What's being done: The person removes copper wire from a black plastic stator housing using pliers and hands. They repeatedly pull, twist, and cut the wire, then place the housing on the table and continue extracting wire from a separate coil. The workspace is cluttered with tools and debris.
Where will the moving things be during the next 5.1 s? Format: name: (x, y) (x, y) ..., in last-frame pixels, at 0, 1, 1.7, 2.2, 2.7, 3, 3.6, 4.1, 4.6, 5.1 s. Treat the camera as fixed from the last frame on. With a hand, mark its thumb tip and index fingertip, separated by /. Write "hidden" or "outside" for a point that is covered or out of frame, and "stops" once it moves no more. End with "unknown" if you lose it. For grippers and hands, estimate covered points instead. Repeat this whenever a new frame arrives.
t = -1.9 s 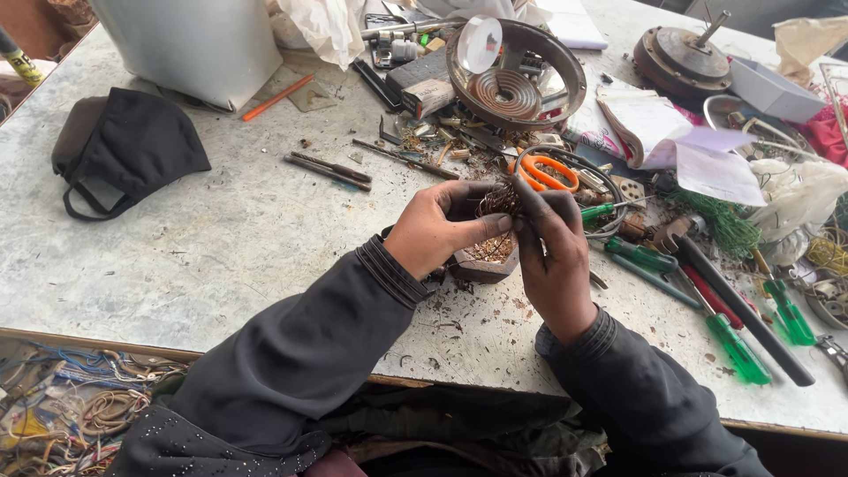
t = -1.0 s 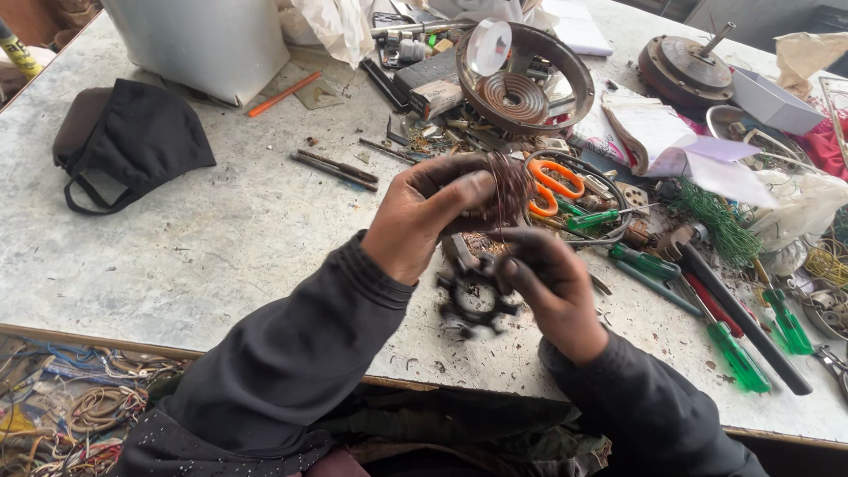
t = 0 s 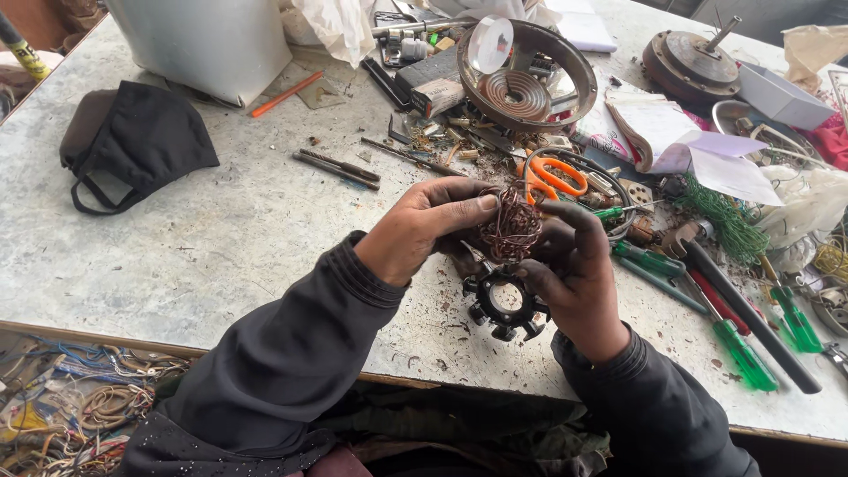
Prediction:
black plastic stator housing: (505, 299) (505, 299) (465, 303) (472, 295) (500, 277) (467, 224) (470, 208) (493, 248) (508, 282) (502, 239)
tangled ball of copper wire: (510, 224) (513, 231) (491, 230) (489, 229) (566, 220) (544, 230) (559, 193) (593, 178) (592, 207) (639, 220)
left hand: (486, 199)/(507, 196) (521, 266)/(529, 209) (502, 218)/(509, 216) (519, 248)/(487, 187) (515, 268)/(517, 231) (487, 215)/(477, 178) (473, 192)/(463, 165) (503, 244)/(501, 211) (517, 289)/(522, 254) (507, 247)/(505, 210)
right hand: (519, 265)/(545, 205) (524, 247)/(538, 207) (498, 277)/(515, 200) (498, 273)/(510, 218) (556, 239)/(599, 198) (542, 254)/(562, 201) (565, 203)/(557, 181) (604, 178)/(585, 162) (625, 198)/(585, 203) (683, 210)/(626, 201)

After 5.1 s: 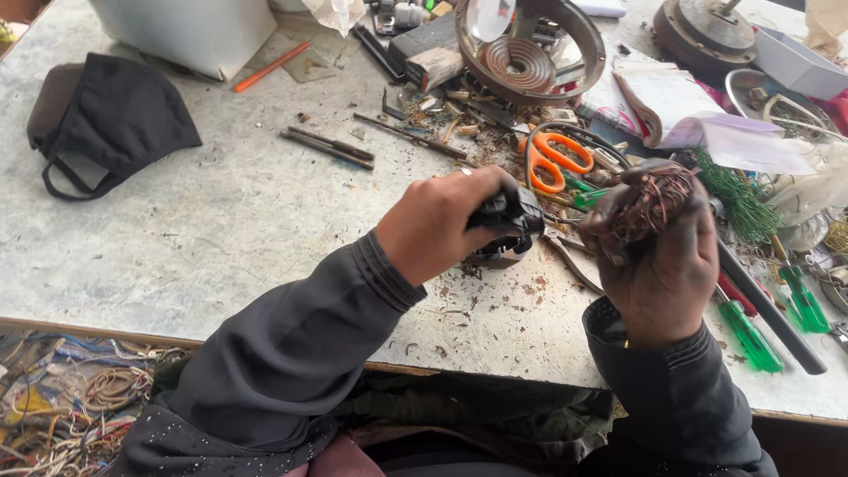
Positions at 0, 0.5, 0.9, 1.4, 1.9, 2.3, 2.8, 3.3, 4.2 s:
black plastic stator housing: (506, 223) (465, 185) (446, 187) (404, 187) (381, 120) (331, 79) (437, 240) (429, 180) (463, 214)
tangled ball of copper wire: (655, 201) (674, 218) (781, 137) (789, 142) (699, 146) (567, 163) (609, 141) (717, 197) (553, 191)
left hand: (511, 232)/(509, 192) (473, 179)/(468, 146) (459, 190)/(459, 165) (414, 173)/(422, 154) (392, 104)/(383, 84) (325, 54)/(302, 23) (438, 231)/(451, 178) (449, 170)/(441, 151) (468, 242)/(456, 187)
right hand: (704, 190)/(640, 180) (715, 223)/(649, 202) (816, 146)/(757, 140) (822, 157)/(765, 155) (732, 130)/(693, 142) (579, 165)/(571, 152) (612, 145)/(630, 142) (745, 194)/(700, 155) (552, 207)/(574, 156)

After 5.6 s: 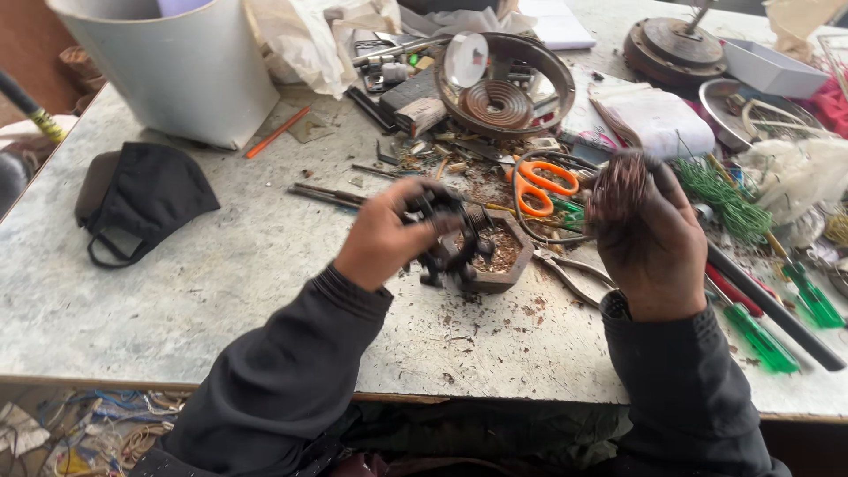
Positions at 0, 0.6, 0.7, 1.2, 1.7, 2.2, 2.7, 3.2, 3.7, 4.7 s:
black plastic stator housing: (448, 238) (448, 223) (454, 230) (472, 235) (481, 274) (451, 241) (441, 234) (428, 239) (452, 233) (455, 258)
tangled ball of copper wire: (619, 189) (523, 256) (520, 257) (521, 248) (558, 213) (521, 259) (599, 189) (515, 304) (522, 290) (542, 238)
left hand: (455, 226)/(453, 203) (450, 239)/(447, 187) (446, 254)/(453, 200) (462, 249)/(479, 228) (487, 277)/(485, 234) (461, 235)/(445, 198) (452, 224)/(445, 195) (447, 228)/(430, 200) (459, 243)/(449, 197) (468, 244)/(465, 231)
right hand: (646, 183)/(627, 153) (518, 267)/(513, 225) (516, 259)/(511, 217) (513, 271)/(515, 226) (555, 224)/(560, 180) (521, 282)/(507, 245) (594, 197)/(603, 164) (524, 326)/(493, 291) (517, 309)/(504, 224) (564, 246)/(546, 207)

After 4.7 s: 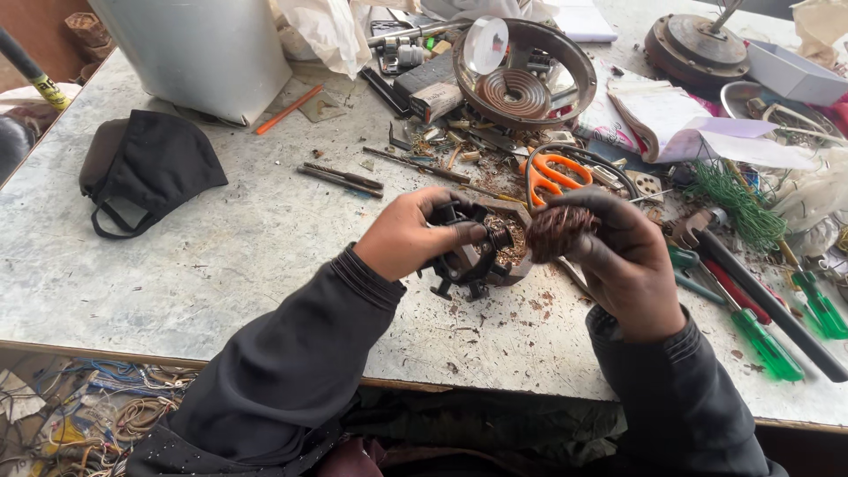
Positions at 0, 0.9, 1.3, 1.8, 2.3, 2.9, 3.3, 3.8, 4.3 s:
black plastic stator housing: (466, 249) (457, 219) (455, 212) (475, 289) (433, 218) (455, 218) (431, 200) (417, 238) (422, 181)
tangled ball of copper wire: (559, 232) (517, 244) (550, 218) (600, 195) (580, 200) hidden hidden hidden (523, 258)
left hand: (481, 235)/(477, 222) (470, 222)/(454, 179) (460, 209)/(443, 168) (486, 287)/(494, 250) (448, 209)/(432, 177) (463, 223)/(452, 180) (443, 190)/(429, 157) (441, 235)/(445, 206) (431, 192)/(421, 144)
right hand: (582, 241)/(565, 200) (519, 278)/(512, 218) (536, 225)/(540, 197) (581, 197)/(596, 170) (585, 196)/(571, 184) (492, 232)/(498, 201) (497, 245)/(486, 220) (538, 230)/(530, 213) (519, 233)/(511, 221)

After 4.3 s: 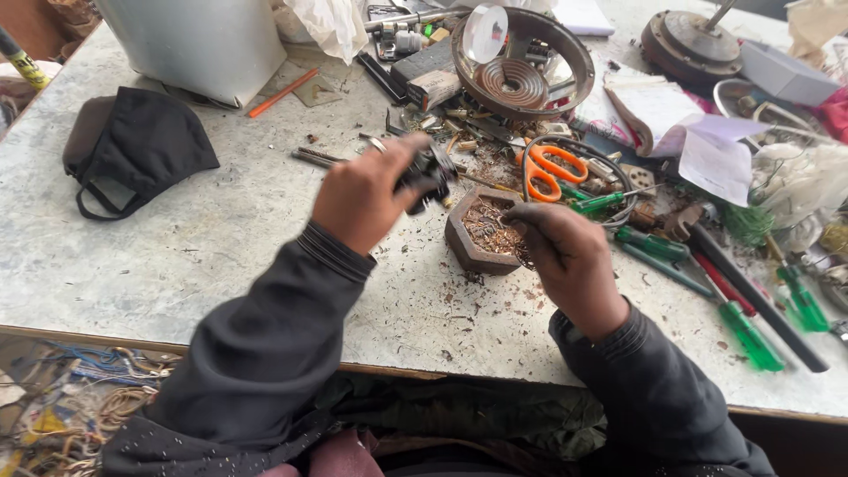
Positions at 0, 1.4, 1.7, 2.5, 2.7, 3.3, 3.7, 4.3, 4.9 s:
black plastic stator housing: (424, 172) (415, 200) (402, 238) (391, 191) (397, 182) (375, 181) (320, 178) (360, 174) (398, 201)
tangled ball of copper wire: (525, 252) (564, 201) (564, 201) (564, 201) (564, 201) (564, 201) (564, 201) (564, 201) hidden
metal needle-nose pliers: (585, 259) (585, 259) (585, 259) (585, 259) (585, 259) (585, 259) (585, 259) (575, 268) (469, 219)
left hand: (433, 184)/(424, 134) (422, 188)/(422, 154) (419, 222)/(433, 193) (408, 183)/(395, 140) (408, 173)/(391, 130) (390, 175)/(366, 140) (329, 163)/(306, 141) (375, 167)/(350, 140) (415, 202)/(408, 167)
right hand: (520, 227)/(513, 214) (496, 234)/(482, 210) (523, 220)/(514, 202) (503, 237)/(487, 215) (497, 248)/(476, 225) (589, 161)/(599, 154) (603, 187)/(603, 172) (619, 269)/(609, 253) (522, 224)/(513, 205)

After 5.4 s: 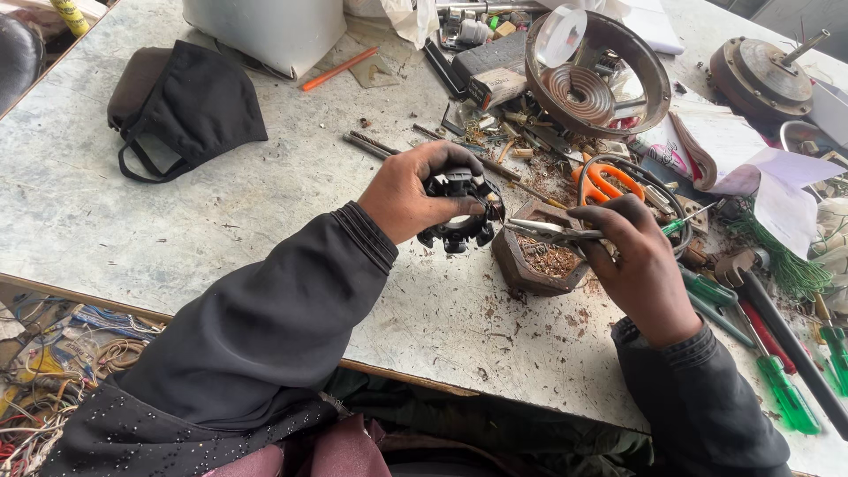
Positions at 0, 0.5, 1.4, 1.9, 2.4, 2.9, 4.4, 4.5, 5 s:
black plastic stator housing: (461, 211) (465, 216) (466, 230) (472, 203) (472, 202) (470, 211) (492, 239) (491, 245) (479, 238)
metal needle-nose pliers: (559, 233) (555, 237) (549, 231) (549, 228) (551, 236) (548, 232) (558, 257) (558, 265) (569, 267)
left hand: (478, 212)/(477, 171) (484, 218)/(480, 176) (487, 226)/(486, 190) (492, 195)/(479, 153) (491, 200)/(490, 152) (491, 209)/(482, 172) (503, 242)/(508, 203) (500, 242)/(508, 214) (491, 224)/(498, 192)
right hand: (578, 244)/(574, 210) (577, 246)/(567, 212) (570, 242)/(574, 204) (561, 247)/(565, 219) (561, 256)/(558, 238) (565, 250)/(578, 220) (566, 249)/(572, 232) (564, 255)/(571, 238) (593, 243)/(596, 233)

